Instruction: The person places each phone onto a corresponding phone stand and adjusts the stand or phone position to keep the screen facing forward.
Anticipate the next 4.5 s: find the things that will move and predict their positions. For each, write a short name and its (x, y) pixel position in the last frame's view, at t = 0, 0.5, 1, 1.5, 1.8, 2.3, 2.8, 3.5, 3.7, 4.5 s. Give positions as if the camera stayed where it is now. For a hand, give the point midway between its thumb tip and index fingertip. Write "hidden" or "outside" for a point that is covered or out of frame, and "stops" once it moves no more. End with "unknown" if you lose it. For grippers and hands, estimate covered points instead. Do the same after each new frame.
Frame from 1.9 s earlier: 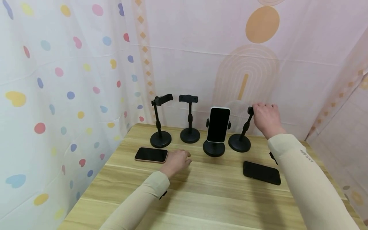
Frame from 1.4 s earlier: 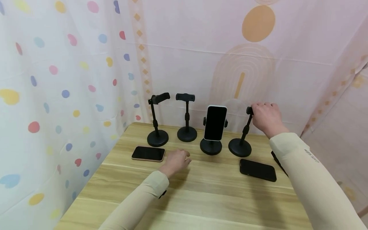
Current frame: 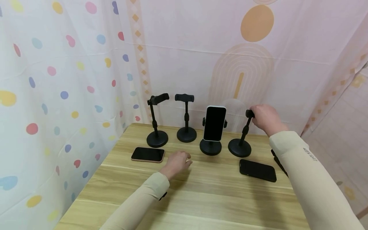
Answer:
right hand: (245, 117) (246, 116) (243, 114) (248, 115) (254, 117) (261, 128) (258, 145) (252, 162) (251, 166) (249, 170)

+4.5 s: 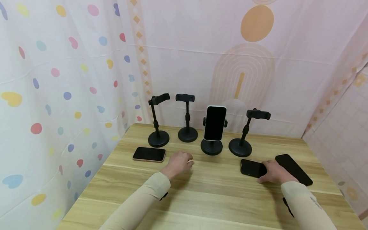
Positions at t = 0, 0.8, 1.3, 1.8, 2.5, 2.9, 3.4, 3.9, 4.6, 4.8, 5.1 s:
black smartphone: (258, 170) (258, 170) (258, 170) (257, 171) (257, 169) (257, 171) (258, 172) (259, 162) (268, 149) (269, 147) (273, 144)
left hand: (185, 160) (188, 160) (190, 160) (192, 162) (199, 163) (203, 163) (207, 161) (214, 155) (227, 142) (227, 138) (229, 130)
right hand: (250, 170) (251, 171) (252, 172) (252, 176) (248, 176) (247, 180) (248, 180) (248, 171) (257, 155) (258, 153) (261, 150)

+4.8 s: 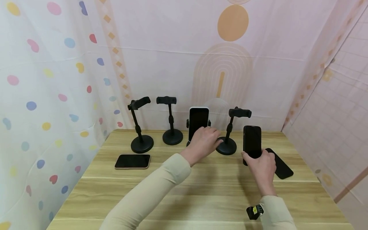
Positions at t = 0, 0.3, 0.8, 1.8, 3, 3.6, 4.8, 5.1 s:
black smartphone: (252, 145) (256, 141) (258, 132) (242, 116) stops
left hand: (212, 139) (212, 131) (218, 119) (221, 115) (223, 114) (222, 115) (224, 119) (226, 117)
right hand: (242, 151) (245, 148) (246, 138) (229, 123) (230, 122) (231, 122) stops

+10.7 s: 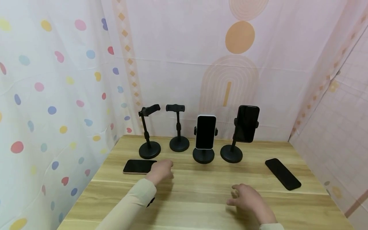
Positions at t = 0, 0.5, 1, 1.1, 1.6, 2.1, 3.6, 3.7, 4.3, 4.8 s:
black phone stand: (146, 134) (146, 134) (146, 134) (146, 134) (146, 134) (146, 134) (147, 134) (148, 134) (153, 138) (162, 141)
left hand: (165, 171) (151, 168) (144, 159) (144, 158) (141, 147) (139, 136) (140, 126) (140, 126) (145, 127) (153, 132)

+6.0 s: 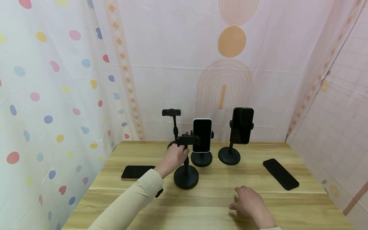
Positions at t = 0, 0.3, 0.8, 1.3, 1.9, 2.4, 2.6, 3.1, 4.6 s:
black phone stand: (186, 160) (193, 163) (204, 165) (214, 165) (219, 160) stops
left hand: (179, 151) (186, 153) (198, 155) (208, 156) (212, 151) (213, 150) (215, 149) (215, 149) (218, 138)
right hand: (223, 197) (223, 198) (223, 198) (224, 198) (225, 198) (226, 199) (226, 199) (226, 199) (231, 189)

